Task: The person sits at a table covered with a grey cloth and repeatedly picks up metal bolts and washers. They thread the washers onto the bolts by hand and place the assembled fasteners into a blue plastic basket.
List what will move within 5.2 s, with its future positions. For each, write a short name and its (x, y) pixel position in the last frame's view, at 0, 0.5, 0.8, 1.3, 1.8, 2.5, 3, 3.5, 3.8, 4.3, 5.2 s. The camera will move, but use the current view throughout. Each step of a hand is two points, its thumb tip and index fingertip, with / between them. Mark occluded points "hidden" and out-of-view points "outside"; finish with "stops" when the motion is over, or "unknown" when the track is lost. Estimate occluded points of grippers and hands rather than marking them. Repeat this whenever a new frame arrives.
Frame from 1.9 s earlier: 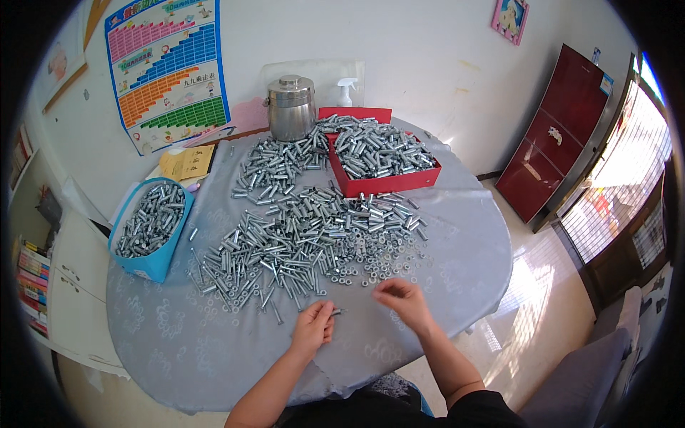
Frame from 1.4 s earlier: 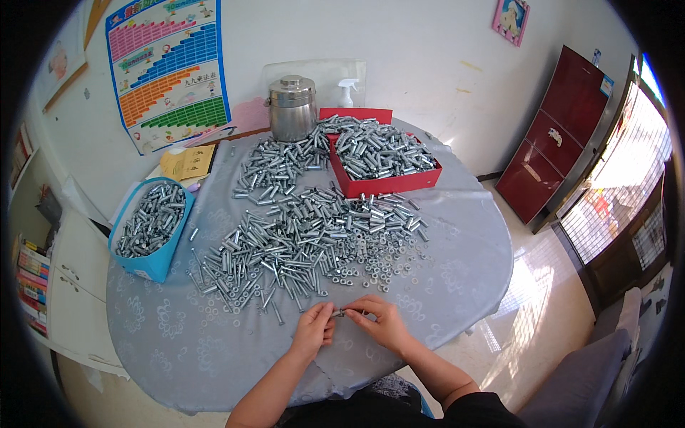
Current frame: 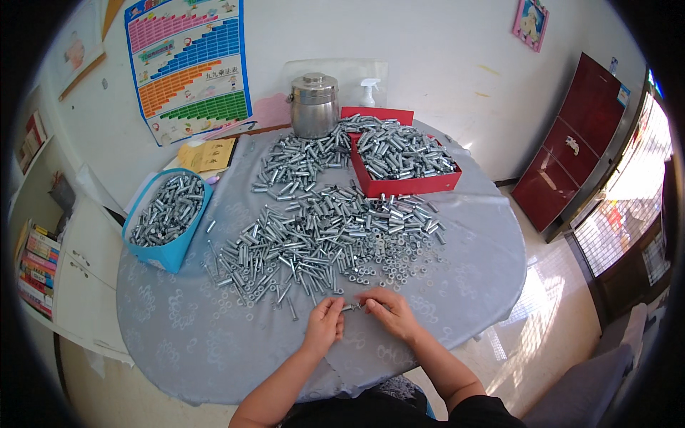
silver bolt with sleeve: (347, 308) (340, 304) (267, 267) (177, 205) hidden hidden hidden hidden hidden hidden hidden
silver bolt: hidden hidden hidden hidden hidden (268, 295) (351, 289) (356, 297) (363, 304) stops
silver metal sleeve: hidden hidden hidden hidden hidden (442, 239) (374, 290) (366, 297) stops
left hand: (340, 300)/(344, 308) (331, 295)/(336, 304) (302, 279)/(310, 284) (184, 204)/(181, 200) (287, 295)/(278, 292) (274, 293)/(270, 289) (341, 289)/(342, 287) (349, 298)/(351, 293) (356, 305)/(362, 301) stops
right hand: (367, 300)/(363, 305) (366, 304)/(360, 311) (380, 290)/(371, 306) (386, 287)/(376, 302) (390, 285)/(381, 297) (441, 244)/(444, 238) (384, 294)/(381, 285) (377, 303)/(375, 294) (377, 304)/(376, 297) (423, 291)/(427, 288) (409, 299)/(414, 288)

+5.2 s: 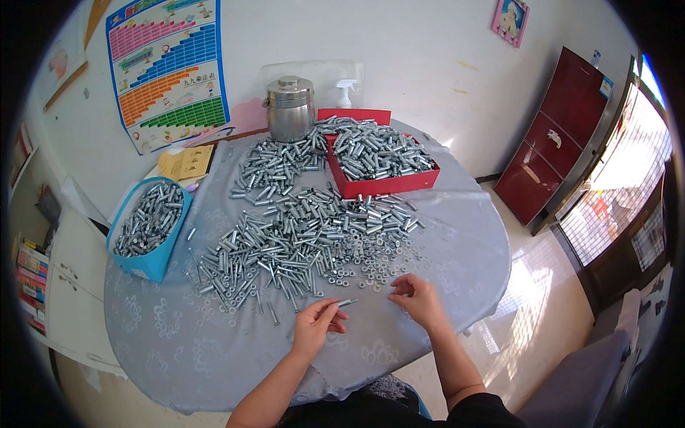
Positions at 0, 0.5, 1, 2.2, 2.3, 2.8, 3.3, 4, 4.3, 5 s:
flat metal washer: (390, 296) (359, 302) (357, 303) (349, 299) (350, 299) hidden hidden hidden hidden hidden
small spring washer: hidden hidden hidden (375, 284) (370, 288) (356, 302) hidden hidden hidden hidden
small hex nut: hidden hidden hidden hidden hidden hidden (363, 284) (354, 293) (351, 301) (356, 302)
right hand: (391, 299)/(395, 288) (365, 301)/(365, 293) (364, 302)/(363, 296) (379, 291)/(380, 285) (373, 294)/(374, 290) (360, 305)/(362, 296) (368, 289)/(367, 280) (359, 298)/(355, 287) (356, 304)/(356, 298) (361, 292)/(357, 299)

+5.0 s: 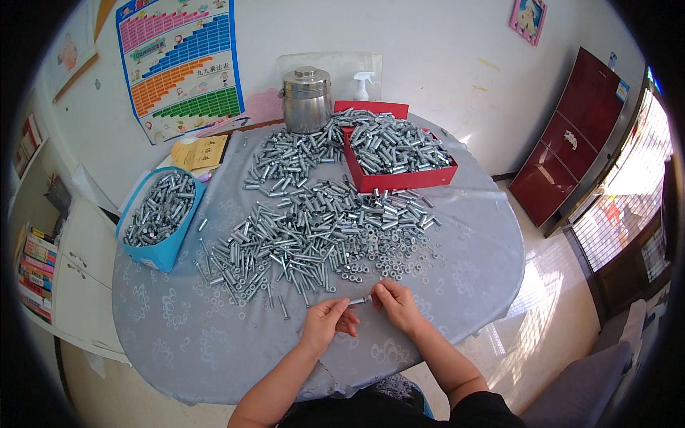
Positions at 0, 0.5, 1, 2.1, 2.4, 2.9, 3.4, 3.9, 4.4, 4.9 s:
silver bolt: (356, 302) (345, 294) (328, 284) hidden hidden hidden hidden hidden hidden hidden
silver metal sleeve: (356, 302) (345, 294) (328, 284) hidden hidden hidden hidden hidden hidden hidden
small hex nut: (369, 299) (354, 291) hidden hidden hidden hidden hidden hidden hidden hidden
silver bolt: hidden hidden hidden hidden (299, 258) (338, 279) (358, 290) (357, 297) stops
silver metal sleeve: hidden hidden hidden hidden hidden (421, 222) (380, 276) (364, 295) (351, 294) (353, 295)
left hand: (344, 299)/(354, 308) (334, 293)/(345, 302) (317, 285)/(328, 289) (298, 261)/(298, 255) (296, 261)/(293, 258) (338, 284)/(336, 281) (348, 299)/(350, 297) (350, 301)/(355, 297) (340, 296)/(347, 293) (342, 297)/(348, 294)
right hand: (375, 288)/(370, 296) (374, 292)/(363, 294) (379, 288)/(370, 303) (389, 275)/(380, 285) (402, 259)/(402, 254) (419, 224)/(426, 217) (390, 277)/(390, 267) (373, 298)/(373, 287) (401, 279)/(405, 274) (390, 296)/(394, 285)

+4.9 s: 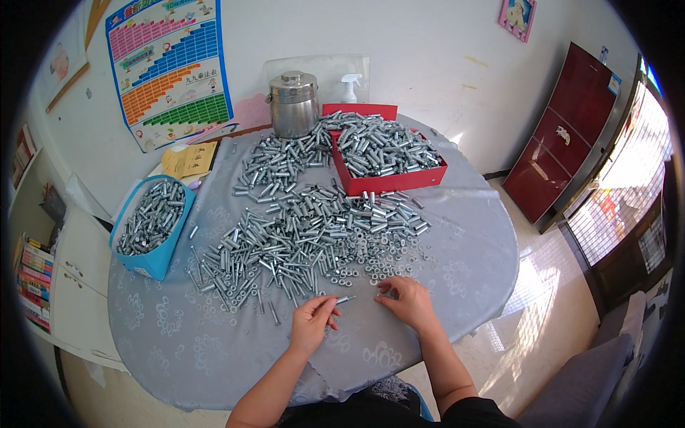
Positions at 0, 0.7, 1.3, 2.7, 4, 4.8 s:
flat metal washer: (378, 296) (359, 298) (348, 295) hidden hidden hidden
left hand: (331, 302)/(338, 299) (336, 304)/(343, 304) (329, 299)/(337, 306) (324, 297)/(333, 304) (331, 300)/(337, 307) (319, 294)/(327, 300)
right hand: (380, 299)/(384, 288) (363, 298)/(364, 290) (379, 277)/(377, 270) (352, 298)/(350, 292) (356, 291)/(356, 295) (354, 288)/(346, 293)

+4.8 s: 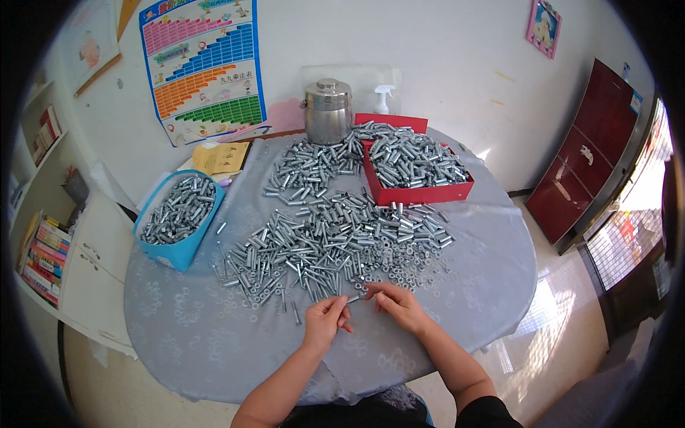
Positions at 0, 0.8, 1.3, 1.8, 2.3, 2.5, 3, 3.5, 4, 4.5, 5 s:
silver bolt: (354, 299) (193, 210) hidden hidden hidden hidden hidden hidden hidden hidden hidden
silver bolt: hidden hidden hidden hidden (337, 284) (347, 287) (357, 295) (357, 298) (356, 297) (357, 296) (366, 301)
silver metal sleeve: hidden hidden hidden hidden (439, 251) (442, 245) (368, 294) (360, 297) (357, 296) (358, 296) (367, 301)
left hand: (342, 298)/(349, 304) (201, 210)/(196, 203) (317, 274)/(319, 268) (318, 271)/(318, 267) (342, 287)/(339, 283) (348, 288)/(348, 286) (350, 295)/(354, 293) (354, 302)/(359, 300) (352, 300)/(357, 299) (353, 300)/(359, 301) (358, 304)/(364, 306)
right hand: (377, 295)/(368, 300) (404, 270)/(392, 280) (435, 255)/(424, 255) (447, 256)/(453, 240) (443, 258)/(447, 252) (442, 254)/(445, 247) (381, 295)/(378, 288) (400, 276)/(400, 269) (427, 264)/(431, 259) (387, 293)/(386, 287) (381, 295)/(377, 292)

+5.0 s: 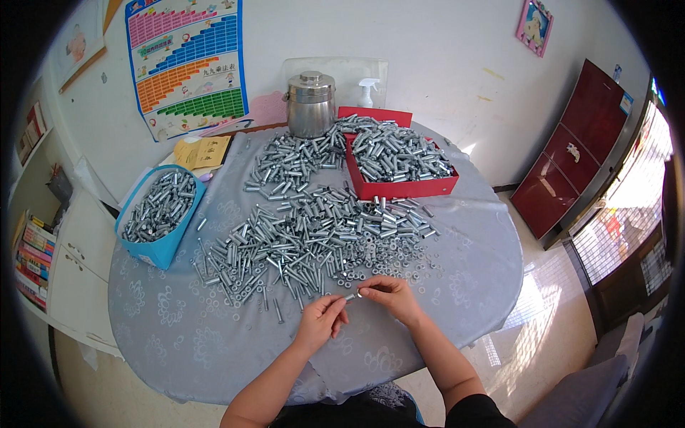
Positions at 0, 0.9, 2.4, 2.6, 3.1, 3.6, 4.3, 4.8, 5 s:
small spring washer: hidden (398, 274) (359, 295) (357, 296) hidden hidden hidden hidden hidden
small hex nut: hidden hidden hidden hidden (378, 284) (367, 282) (366, 300) (351, 290) (350, 287)
right hand: (365, 292)/(361, 288) (403, 275)/(405, 270) (363, 296)/(361, 293) (363, 295)/(360, 290) (383, 286)/(384, 278) (372, 289)/(372, 283) (368, 287)/(366, 299) stops

